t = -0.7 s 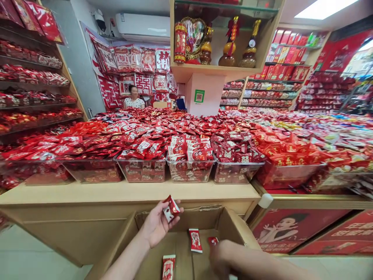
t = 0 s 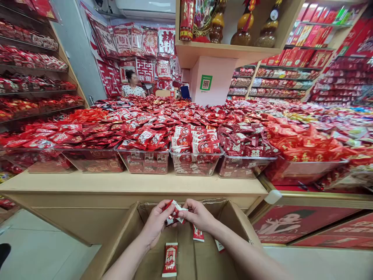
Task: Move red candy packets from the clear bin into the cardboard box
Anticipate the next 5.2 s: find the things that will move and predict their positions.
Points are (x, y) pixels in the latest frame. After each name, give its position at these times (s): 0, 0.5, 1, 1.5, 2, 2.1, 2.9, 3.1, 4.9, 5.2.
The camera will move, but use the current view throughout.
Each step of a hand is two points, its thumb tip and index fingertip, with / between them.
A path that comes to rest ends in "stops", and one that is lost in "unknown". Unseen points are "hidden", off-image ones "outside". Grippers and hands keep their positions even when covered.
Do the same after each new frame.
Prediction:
red and white candy packet: (170, 219) (172, 222) (172, 224) (174, 226) (171, 226) (170, 227) (172, 231) (172, 226) (173, 217) (172, 215)
red and white candy packet: (177, 210) (172, 206) (176, 211) (183, 216) (180, 216) (180, 216) (182, 224) (181, 217) (205, 117) (200, 124)
left hand: (174, 204)/(175, 205) (173, 204)/(176, 202) (180, 211)/(178, 210) (178, 210)/(177, 218) (180, 211)/(179, 214) (179, 210)/(179, 213) (182, 215)/(180, 217) (180, 211)/(177, 217) (178, 213)/(177, 211) unknown
right hand: (180, 213)/(185, 214) (186, 211)/(178, 211) (182, 208)/(187, 211) (180, 220)/(185, 213) (180, 217)/(186, 207) (181, 215)/(186, 205) (180, 228)/(179, 207) (181, 227)/(180, 209) (214, 119)/(209, 117) (204, 122)/(199, 123)

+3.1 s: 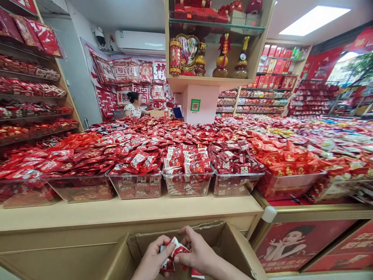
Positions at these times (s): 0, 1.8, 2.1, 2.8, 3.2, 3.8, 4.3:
red and white candy packet: (167, 263) (169, 251) (167, 249) (162, 242) (169, 248) (171, 241) (175, 240)
red and white candy packet: (178, 250) (196, 141) (194, 146) hidden hidden hidden hidden
left hand: (176, 243)/(173, 251) (174, 245)/(173, 243) unknown
right hand: (178, 263)/(177, 240) (204, 141)/(200, 140) (197, 143)/(192, 144) (172, 233)/(167, 224) (174, 245)/(177, 248) (179, 234)/(181, 239) (176, 242)/(178, 241)

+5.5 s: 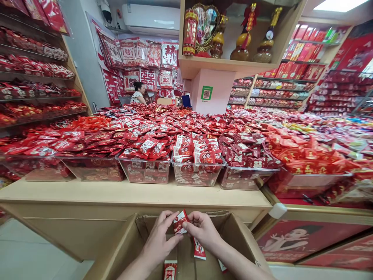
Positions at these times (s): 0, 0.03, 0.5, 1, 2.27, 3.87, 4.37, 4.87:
red and white candy packet: (181, 222) (180, 223) (172, 219) (179, 223) (166, 216) stops
red candy packet with cream ends: (170, 271) (170, 271) (170, 271) (170, 271) hidden (178, 220) (180, 224) (178, 224)
red and white candy packet: (223, 265) (223, 265) (223, 265) (223, 265) (223, 265) (223, 265) (219, 273) (216, 279)
left hand: (181, 236)/(182, 213) (181, 236)/(183, 214) (169, 218)/(182, 219) (178, 223)/(184, 224) (168, 215)/(169, 211) (179, 224)/(176, 213) (180, 227)/(177, 216) (179, 227)/(176, 216)
right hand: (182, 223)/(185, 226) (182, 223)/(184, 226) (188, 216)/(187, 217) (178, 230)/(176, 230) (169, 269)/(160, 267) (197, 222)/(197, 227) unknown

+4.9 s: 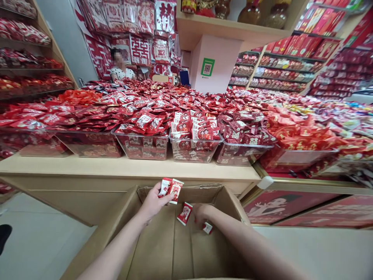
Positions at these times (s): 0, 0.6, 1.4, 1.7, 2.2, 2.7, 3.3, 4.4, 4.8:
red and white candy packet: (165, 187) (162, 186) (159, 187) (158, 187) (155, 186) (148, 181) (152, 184) (158, 187) (163, 191)
red candy packet with cream ends: (175, 191) (172, 183) (169, 182) (168, 182) (166, 183) (159, 182) (163, 185) (168, 191) (173, 194)
red and white candy packet: (207, 227) (174, 196) (172, 195) (173, 196) (173, 194) (178, 182) (204, 106) hidden hidden
left hand: (175, 194)/(173, 187) (171, 190)/(171, 183) (170, 190)/(168, 186) (170, 190)/(168, 185) (166, 188)/(166, 185) (160, 183)/(155, 180) (164, 185)/(159, 184) (167, 188)/(165, 186) (171, 192)/(172, 189)
right hand: (201, 226)/(198, 219) (182, 204)/(175, 207) (173, 198)/(178, 196) (174, 198)/(178, 196) (173, 199)/(177, 196) (178, 192)/(180, 189) (207, 114)/(206, 114) (188, 137)/(181, 134) (173, 201)/(173, 194)

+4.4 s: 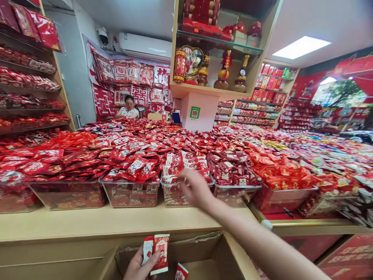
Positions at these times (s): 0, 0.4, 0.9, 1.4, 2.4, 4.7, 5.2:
red and white candy packet: (148, 249) (154, 254) (160, 243) (159, 243) hidden hidden hidden
red candy packet with cream ends: (160, 254) (167, 259) (152, 255) (151, 255) (158, 270) hidden hidden
red candy packet with white ends: (181, 273) (181, 273) (181, 273) outside outside hidden hidden
left hand: (159, 250)/(157, 246) (164, 256)/(166, 250) (160, 250)/(160, 245) (159, 249)/(157, 245) (165, 263)/(167, 258) unknown
right hand: (183, 185)/(176, 182) (166, 270)/(167, 258) outside/(171, 275) outside outside/(154, 262) unknown

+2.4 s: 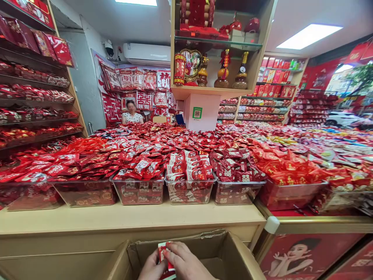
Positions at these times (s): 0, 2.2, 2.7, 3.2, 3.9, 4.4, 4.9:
red and white candy packet: hidden hidden hidden hidden (179, 242) (179, 263) (178, 253)
red candy packet with cream ends: (165, 261) hidden hidden hidden (166, 244) (173, 251) (167, 242)
red candy packet with white ends: (169, 259) hidden hidden (191, 247) (192, 248) (188, 267) (195, 250)

